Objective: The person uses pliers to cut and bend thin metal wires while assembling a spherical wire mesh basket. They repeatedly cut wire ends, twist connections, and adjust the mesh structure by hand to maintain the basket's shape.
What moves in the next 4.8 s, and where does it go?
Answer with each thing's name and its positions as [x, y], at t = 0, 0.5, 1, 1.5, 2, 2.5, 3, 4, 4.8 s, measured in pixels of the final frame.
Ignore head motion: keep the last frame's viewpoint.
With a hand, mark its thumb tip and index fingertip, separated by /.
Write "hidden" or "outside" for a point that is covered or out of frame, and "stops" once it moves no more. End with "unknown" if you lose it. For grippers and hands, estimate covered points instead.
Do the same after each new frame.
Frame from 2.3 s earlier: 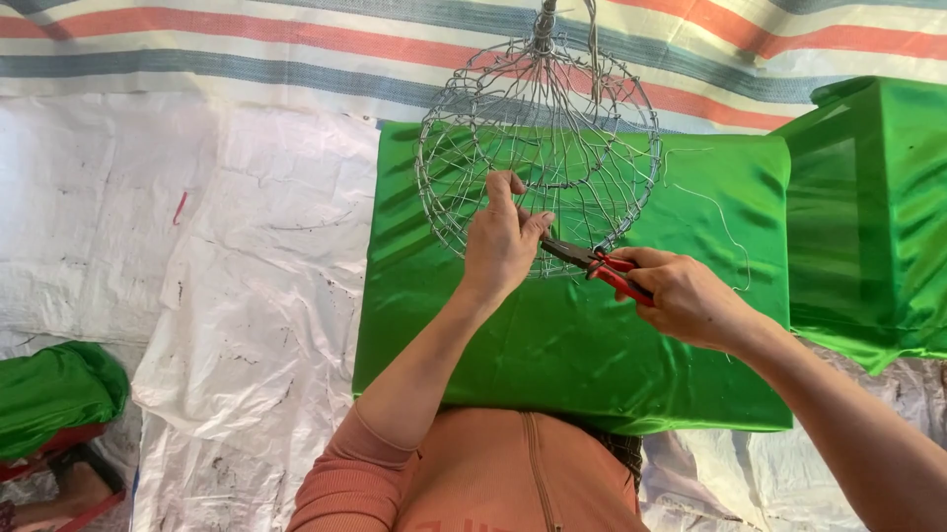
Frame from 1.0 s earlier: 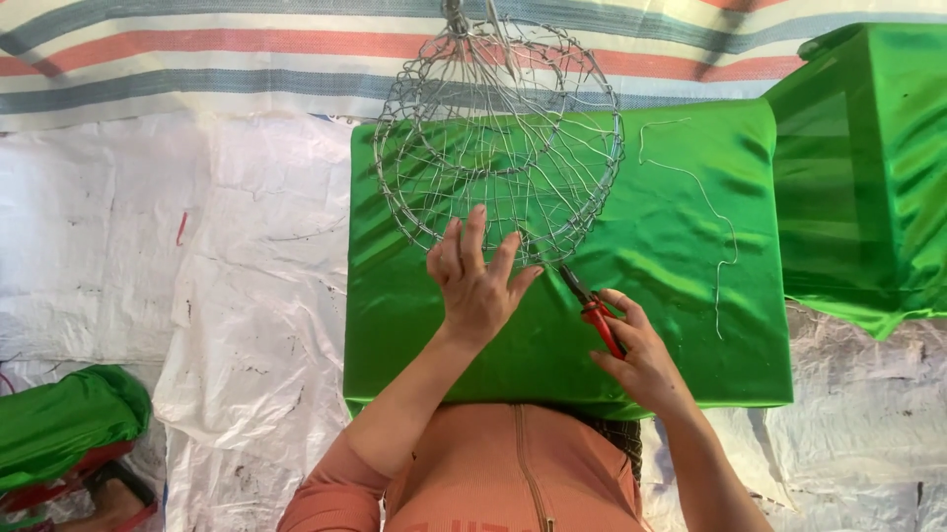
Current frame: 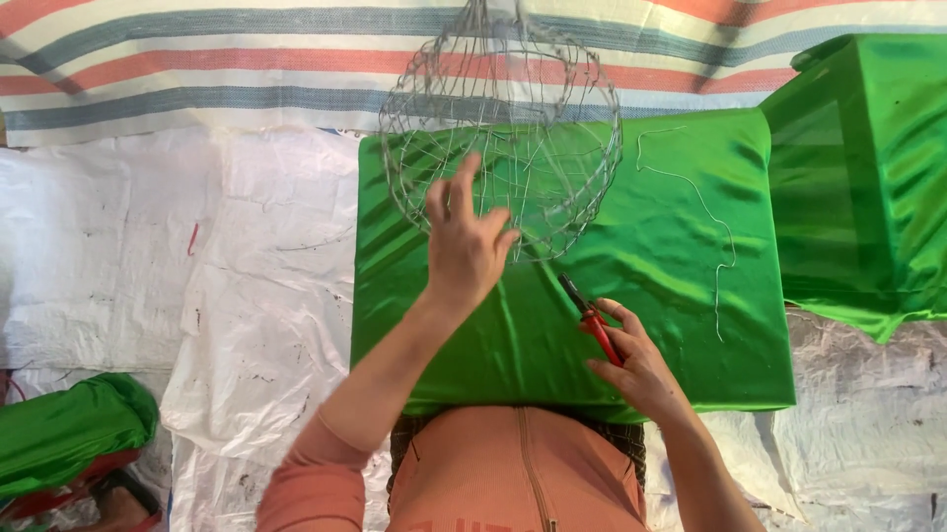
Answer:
spherical wire mesh basket: [500, 140] [506, 116] [502, 138] [512, 132] [508, 132] [509, 132] [510, 135] [513, 127] [513, 126]
red and black pliers: [589, 316] [594, 310] [587, 312] [587, 311] [594, 307] [634, 293] stops
left hand: [518, 228]/[504, 216] [497, 163]/[530, 147] [484, 249]/[485, 222] [511, 274]/[489, 246] [491, 262]/[465, 233] [487, 262]/[470, 230] [492, 281]/[469, 254] [515, 253]/[493, 240] [515, 250]/[495, 240]
right hand: [588, 367]/[580, 328] [593, 360]/[585, 331] [587, 362]/[579, 335] [587, 359]/[580, 331] [592, 355]/[585, 328] [631, 337]/[642, 313] [625, 329]/[645, 303] [544, 269]/[547, 245] [528, 277]/[536, 251]

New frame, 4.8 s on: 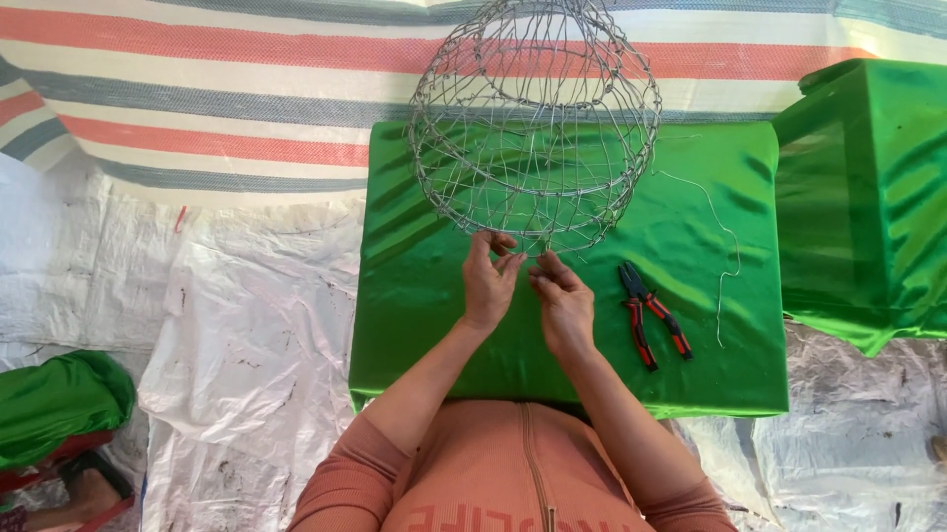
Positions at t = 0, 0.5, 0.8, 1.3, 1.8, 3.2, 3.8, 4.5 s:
left hand: [526, 252]/[507, 241] [522, 252]/[504, 242] [518, 257]/[504, 249] [504, 242]/[511, 242] [508, 242]/[511, 242] [510, 247]/[514, 248] stops
right hand: [536, 281]/[546, 255] [517, 286]/[532, 252] [554, 259]/[552, 242] [539, 243]/[535, 237] [532, 244]/[526, 242] [565, 231]/[567, 215] [551, 241]/[552, 219] [557, 242]/[548, 227]

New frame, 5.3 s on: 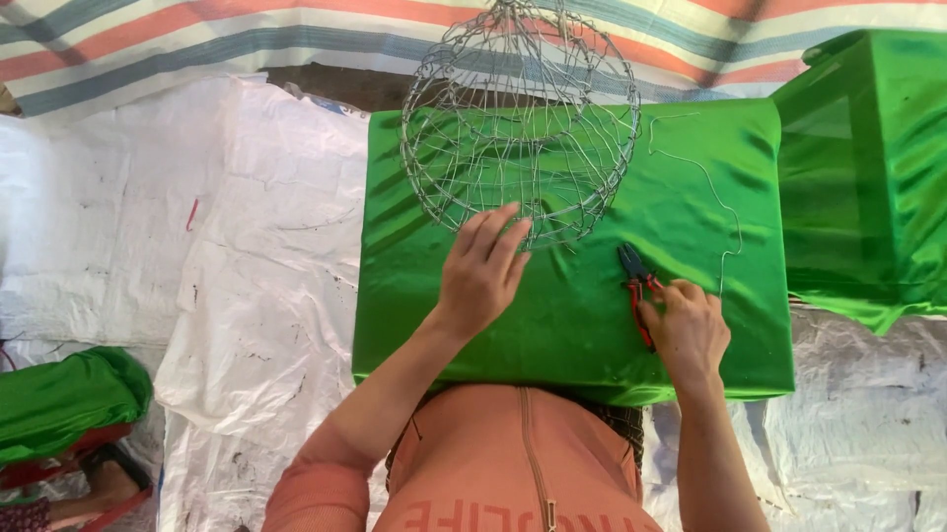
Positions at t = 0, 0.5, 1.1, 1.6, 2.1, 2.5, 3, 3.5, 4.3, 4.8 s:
red and black pliers: [642, 282] [647, 279] [646, 304] [611, 243] [615, 241] [562, 264] [571, 282] [572, 285] [570, 248] [565, 251]
left hand: [529, 246]/[530, 221] [538, 232]/[519, 217] [545, 239]/[509, 233] stops
right hand: [643, 308]/[659, 300] [650, 313]/[663, 311] [622, 362]/[630, 327] [645, 264]/[625, 247] [664, 292]/[639, 249] [579, 329]/[555, 278] [592, 328]/[578, 295] [592, 334]/[578, 296] [594, 254]/[591, 259] [596, 258]/[594, 251]

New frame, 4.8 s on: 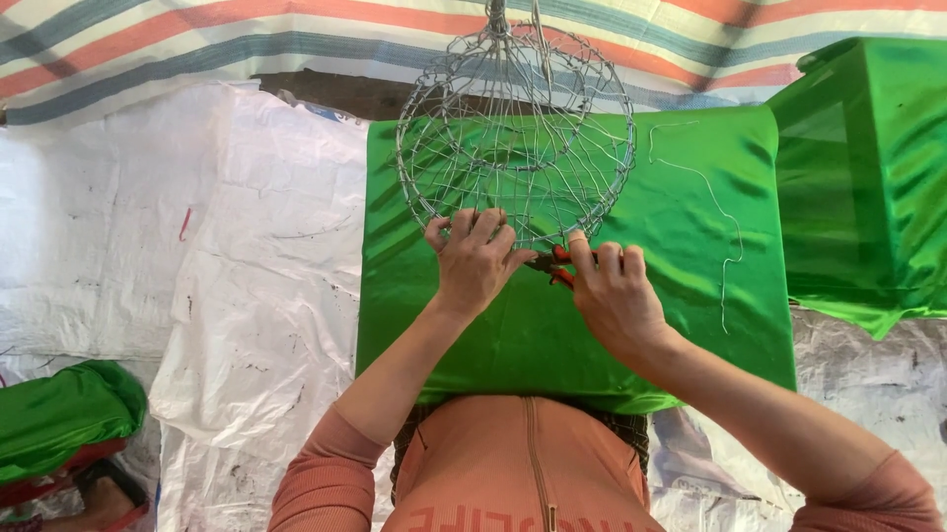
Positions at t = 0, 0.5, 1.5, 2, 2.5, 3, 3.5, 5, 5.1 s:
spherical wire mesh basket: [515, 139] [514, 138] [510, 133] [509, 124] [506, 121] [508, 118] [508, 122] [508, 108] [511, 110]
red and black pliers: [562, 265] [596, 293] [672, 261] stops
left hand: [538, 252]/[502, 245] [519, 247]/[507, 223] [531, 229]/[527, 213] [541, 264]/[551, 245] [580, 249]/[547, 203] [552, 260]/[548, 221] [488, 278]/[483, 255] [538, 241]/[533, 199] [545, 233]/[535, 202]
right hand: [592, 268]/[590, 260] [620, 348]/[603, 307] [609, 295]/[613, 269] [575, 241]/[588, 222] [594, 200]/[585, 178] [593, 202]/[600, 176] [569, 228]/[576, 213] [549, 235]/[561, 219] [550, 228]/[558, 223]

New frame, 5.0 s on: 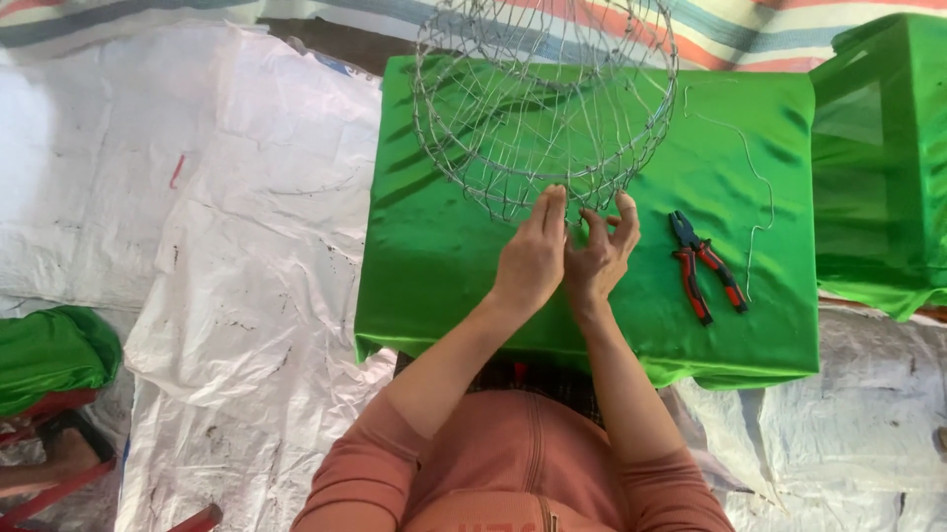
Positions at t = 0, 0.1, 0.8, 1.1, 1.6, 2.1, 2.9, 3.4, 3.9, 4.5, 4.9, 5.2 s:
spherical wire mesh basket: [545, 93] [545, 97] [531, 85] [534, 87] [533, 86] [534, 84] [534, 87] [532, 88] [531, 89] [528, 91] [529, 96] [527, 100]
left hand: [561, 233]/[561, 189] [567, 226]/[559, 194] [563, 200]/[552, 194] [558, 202]/[549, 187] [556, 201]/[547, 188] [561, 199]/[549, 192] [551, 205]/[540, 195] [545, 205]/[537, 199] [543, 203]/[538, 197] [543, 203]/[537, 198] [545, 206]/[539, 203] [545, 214]/[536, 210]
right hand: [570, 229]/[584, 213] [571, 222]/[581, 218] [588, 223]/[607, 212] [567, 214]/[601, 199] [555, 226]/[584, 211] [557, 221]/[582, 211] [588, 190]/[599, 184] [561, 208]/[594, 182] [560, 241]/[573, 237] [559, 225]/[578, 226] [547, 244]/[558, 247] [544, 241]/[556, 257]

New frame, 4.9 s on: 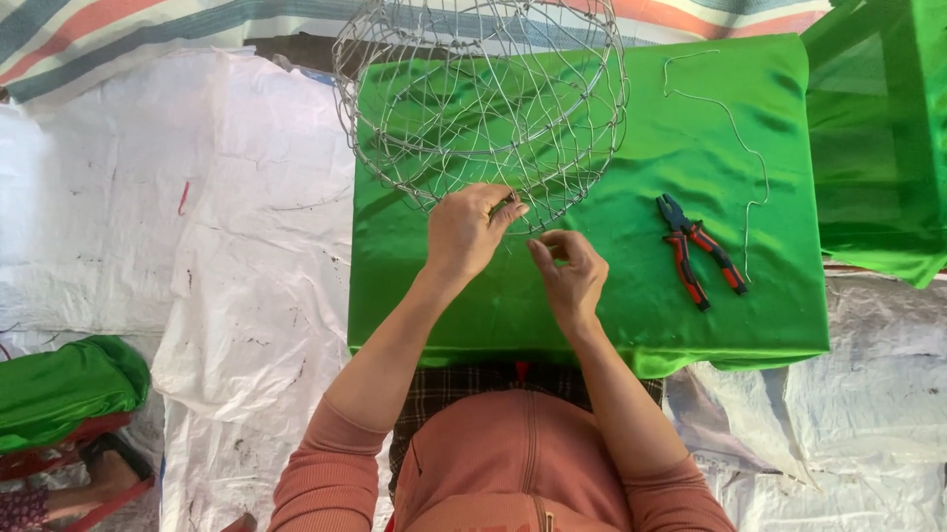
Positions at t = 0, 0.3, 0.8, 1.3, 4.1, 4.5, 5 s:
spherical wire mesh basket: [479, 96] [478, 100] [468, 120] [457, 132] [457, 132] [472, 150] [498, 129]
left hand: [520, 203]/[515, 200] [521, 211]/[514, 208] [514, 252]/[504, 218] [652, 395]/[649, 383] [621, 347]/[627, 334] [515, 99]/outside [537, 83]/outside
right hand: [532, 240]/[544, 241] [529, 237]/[544, 252] [577, 229]/[576, 228] [839, 141]/[828, 134] unknown

